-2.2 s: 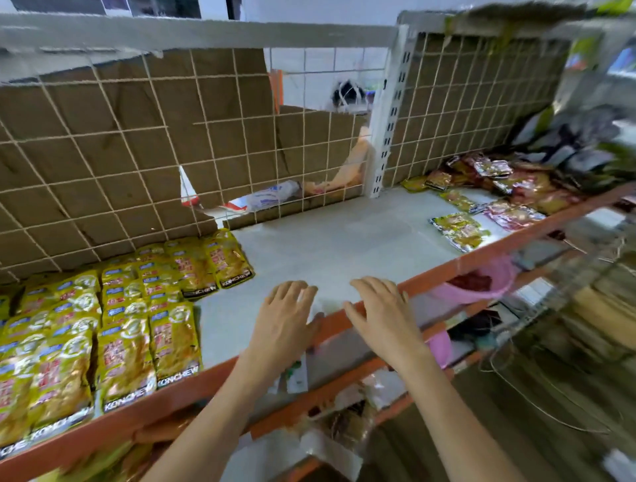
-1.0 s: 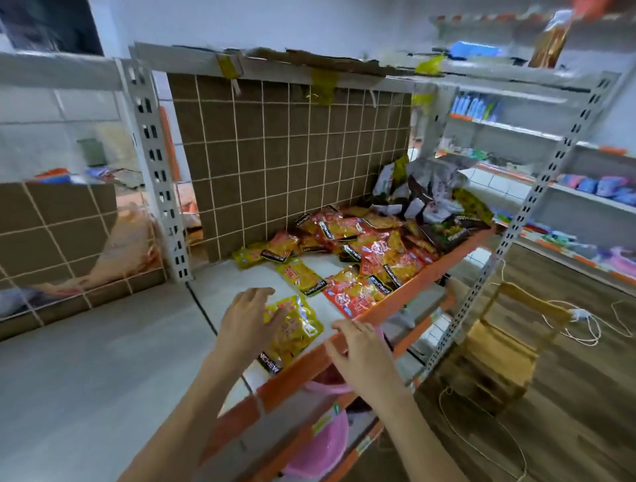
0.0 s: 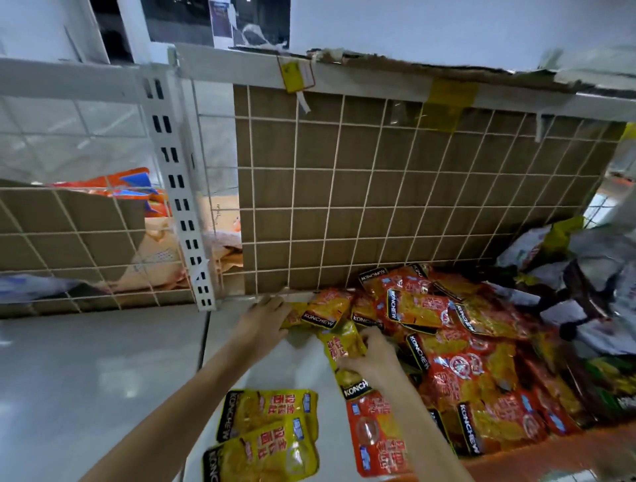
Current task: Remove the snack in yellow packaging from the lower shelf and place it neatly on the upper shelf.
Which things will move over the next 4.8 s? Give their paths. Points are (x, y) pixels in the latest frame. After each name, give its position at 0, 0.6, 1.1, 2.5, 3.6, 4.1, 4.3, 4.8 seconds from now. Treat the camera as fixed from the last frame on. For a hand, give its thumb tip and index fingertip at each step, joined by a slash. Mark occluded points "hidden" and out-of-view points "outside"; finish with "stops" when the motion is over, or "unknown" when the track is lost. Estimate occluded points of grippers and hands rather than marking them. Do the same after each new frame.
yellow KONCHEW snack packet: (293, 315) (285, 332) (289, 359) (314, 319) outside hidden hidden outside
yellow KONCHEW snack packet: (345, 358) (362, 367) (370, 373) (382, 357) outside outside outside outside
left hand: (287, 323)/(293, 301) (268, 338)/(273, 338) (241, 363)/(263, 334) (318, 322)/(313, 313) outside unknown
right hand: (337, 361)/(355, 339) (355, 358)/(365, 345) (365, 366)/(375, 355) (381, 355)/(384, 341) outside outside outside outside

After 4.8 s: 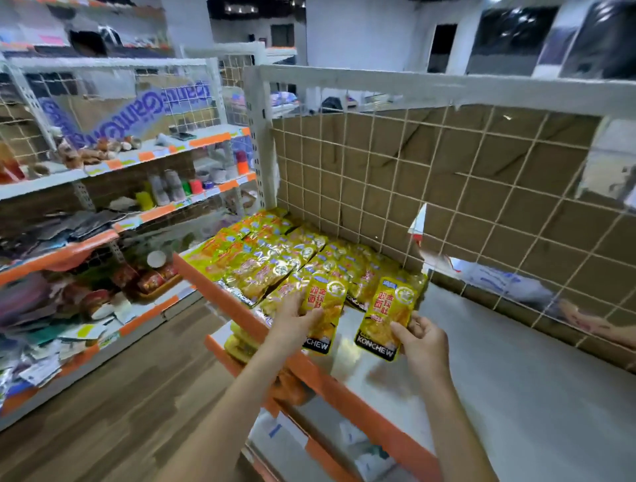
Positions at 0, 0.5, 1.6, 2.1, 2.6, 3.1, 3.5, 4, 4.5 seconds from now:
yellow KONCHEW snack packet: (322, 313) (365, 287) (374, 300) (376, 302) (373, 303) (375, 298) (369, 294) stops
yellow KONCHEW snack packet: (386, 318) (392, 315) (396, 315) (397, 315) (393, 315) (392, 308) (399, 309) stops
left hand: (320, 308)/(319, 289) (356, 290)/(355, 272) (364, 324)/(368, 290) (366, 319)/(368, 288) (367, 318)/(372, 287) (367, 323)/(365, 297) (373, 323)/(372, 298) outside outside
right hand: (390, 327)/(393, 322) (394, 316)/(397, 312) (393, 320)/(413, 301) (398, 319)/(411, 298) (386, 323)/(403, 308) (387, 313)/(406, 302) (405, 331)/(428, 317) outside unknown

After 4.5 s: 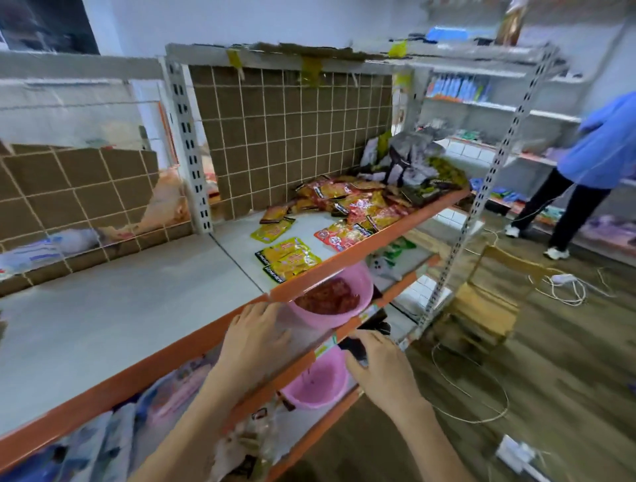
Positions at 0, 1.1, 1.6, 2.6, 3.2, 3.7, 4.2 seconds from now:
yellow KONCHEW snack packet: (281, 250) (276, 235) (274, 232) (239, 298) outside outside outside
yellow KONCHEW snack packet: (293, 264) (296, 243) (297, 235) (266, 260) (214, 376) outside outside
left hand: (291, 328)/(283, 307) (283, 234)/(265, 234) (282, 232)/(266, 230) (241, 287)/(236, 290) outside outside outside
right hand: (343, 348)/(348, 329) (301, 242)/(298, 222) (296, 236)/(299, 216) (266, 260)/(260, 254) (215, 376)/(205, 376) outside outside

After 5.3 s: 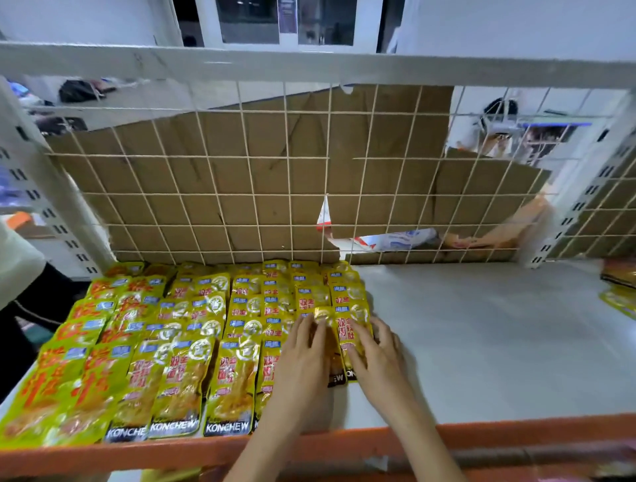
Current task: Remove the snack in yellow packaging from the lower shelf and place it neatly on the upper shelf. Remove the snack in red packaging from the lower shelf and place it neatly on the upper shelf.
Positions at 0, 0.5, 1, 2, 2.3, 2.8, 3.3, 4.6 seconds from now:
yellow KONCHEW snack packet: (327, 343) (325, 348) (320, 325) stops
yellow KONCHEW snack packet: (620, 299) (620, 299) (620, 299) (620, 299) (620, 299) (620, 299) outside outside
red KONCHEW snack packet: (619, 271) (619, 271) (619, 271) (619, 271) (619, 271) (619, 271) (611, 275) outside
left hand: (320, 369)/(320, 340) (320, 352)/(317, 336) (332, 367)/(333, 342) outside outside outside/(617, 285) (628, 302)/(598, 281) outside
right hand: (349, 344)/(350, 316) (350, 346)/(351, 319) (381, 354)/(382, 330) outside outside outside outside/(611, 260) outside

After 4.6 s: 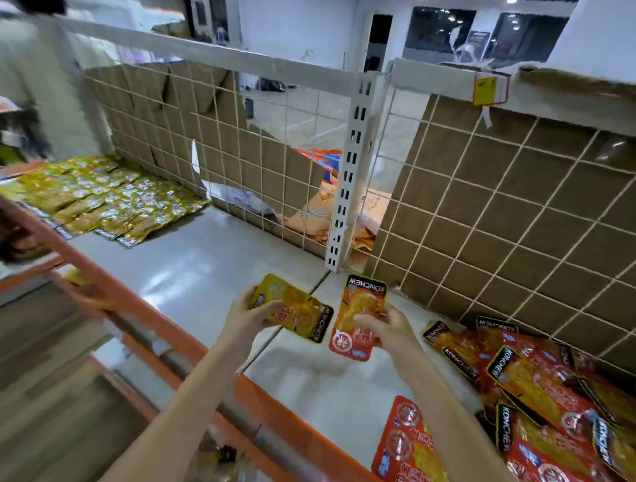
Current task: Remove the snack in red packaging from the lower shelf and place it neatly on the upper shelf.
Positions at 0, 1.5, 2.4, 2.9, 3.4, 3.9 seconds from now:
yellow KONCHEW snack packet: (292, 307) (43, 343) (123, 239) (118, 243) (116, 240) (125, 247)
red KONCHEW snack packet: (358, 317) (128, 298) (185, 227) (187, 223) (198, 216) (201, 215)
left hand: (283, 300)/(278, 287) (34, 324)/(34, 321) (128, 220)/(122, 223) (122, 222)/(129, 203) (119, 219)/(126, 200) (123, 238)/(126, 213)
right hand: (353, 313)/(357, 304) (128, 307)/(135, 304) (182, 233)/(187, 230) (182, 229)/(186, 227) (197, 218)/(198, 219) (195, 220)/(207, 212)

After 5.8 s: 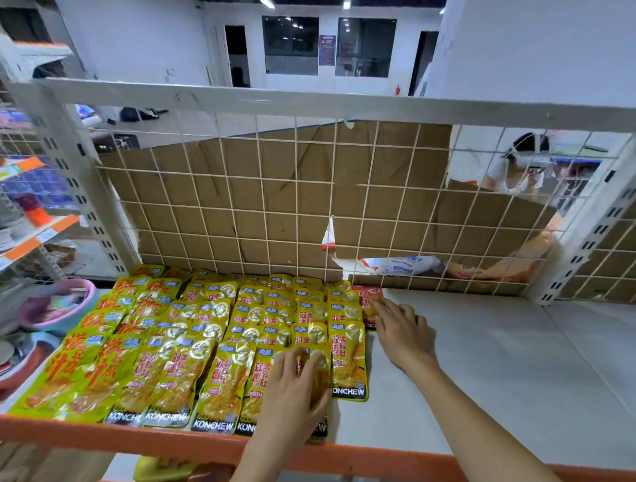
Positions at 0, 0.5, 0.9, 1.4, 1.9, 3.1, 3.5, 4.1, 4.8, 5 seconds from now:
yellow KONCHEW snack packet: (314, 388) (294, 375) (294, 375) hidden hidden hidden hidden hidden hidden hidden
red KONCHEW snack packet: hidden hidden hidden outside outside outside outside outside outside (481, 426)
red KONCHEW snack packet: hidden hidden hidden outside outside outside outside outside (536, 417) (475, 339)
left hand: (331, 393)/(323, 361) (382, 378)/(376, 357) outside outside outside outside outside outside outside (446, 416)/(449, 409)
right hand: (376, 314)/(372, 296) (482, 403)/(486, 379) outside outside outside outside outside outside (558, 421)/(548, 403) (491, 345)/(482, 327)

